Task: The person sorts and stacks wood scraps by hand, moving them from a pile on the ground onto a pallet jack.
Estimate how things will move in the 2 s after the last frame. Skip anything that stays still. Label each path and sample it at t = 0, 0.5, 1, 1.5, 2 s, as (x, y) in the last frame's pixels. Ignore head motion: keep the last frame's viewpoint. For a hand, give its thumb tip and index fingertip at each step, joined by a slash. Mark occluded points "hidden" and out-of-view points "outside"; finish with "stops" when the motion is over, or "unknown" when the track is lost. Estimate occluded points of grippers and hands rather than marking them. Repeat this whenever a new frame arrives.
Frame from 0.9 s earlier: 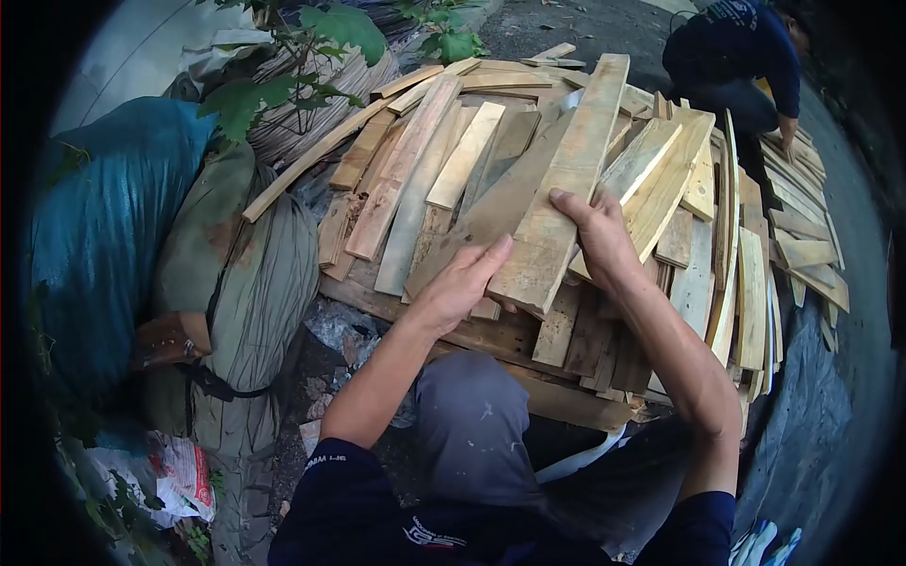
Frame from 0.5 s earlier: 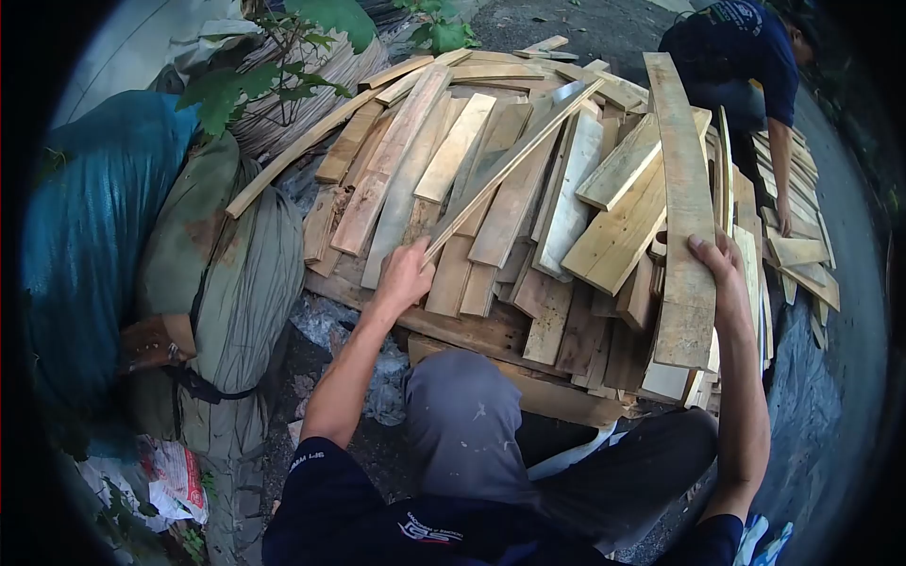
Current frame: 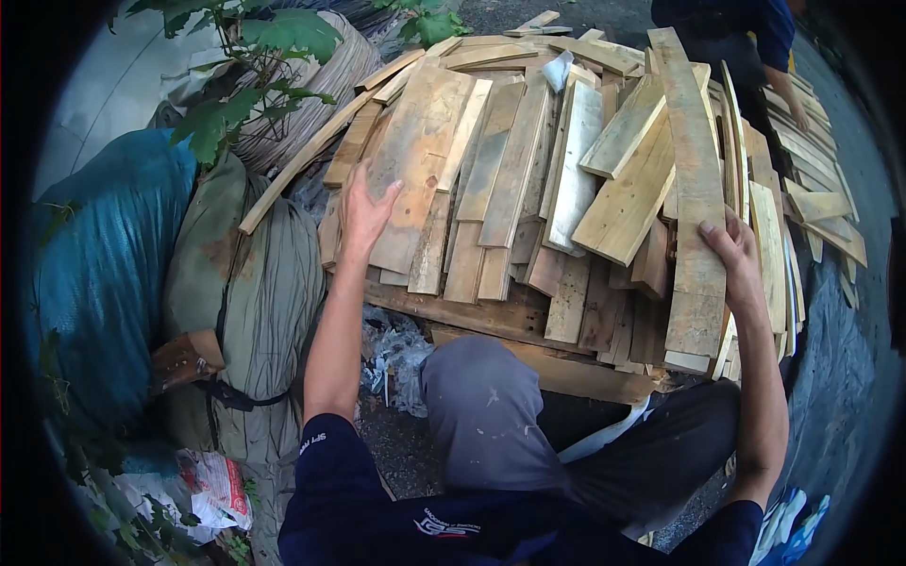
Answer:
long weathered plank: (699, 191) (707, 199) (711, 202) (716, 228) (727, 222)
short pale plank: (464, 134) (479, 151) (477, 169) stops
narrow brown plank: (469, 233) (469, 233) (469, 233) (469, 233) (462, 199)
left hand: (409, 191)/(382, 167) (453, 201)/(449, 189) (505, 301)/(478, 242) (507, 302)/(495, 245) (436, 265)/(423, 237)
right hand: (705, 228)/(697, 204) (716, 228)/(708, 208) (721, 219)/(716, 208) (723, 219)/(716, 213) (740, 222)/(719, 208)

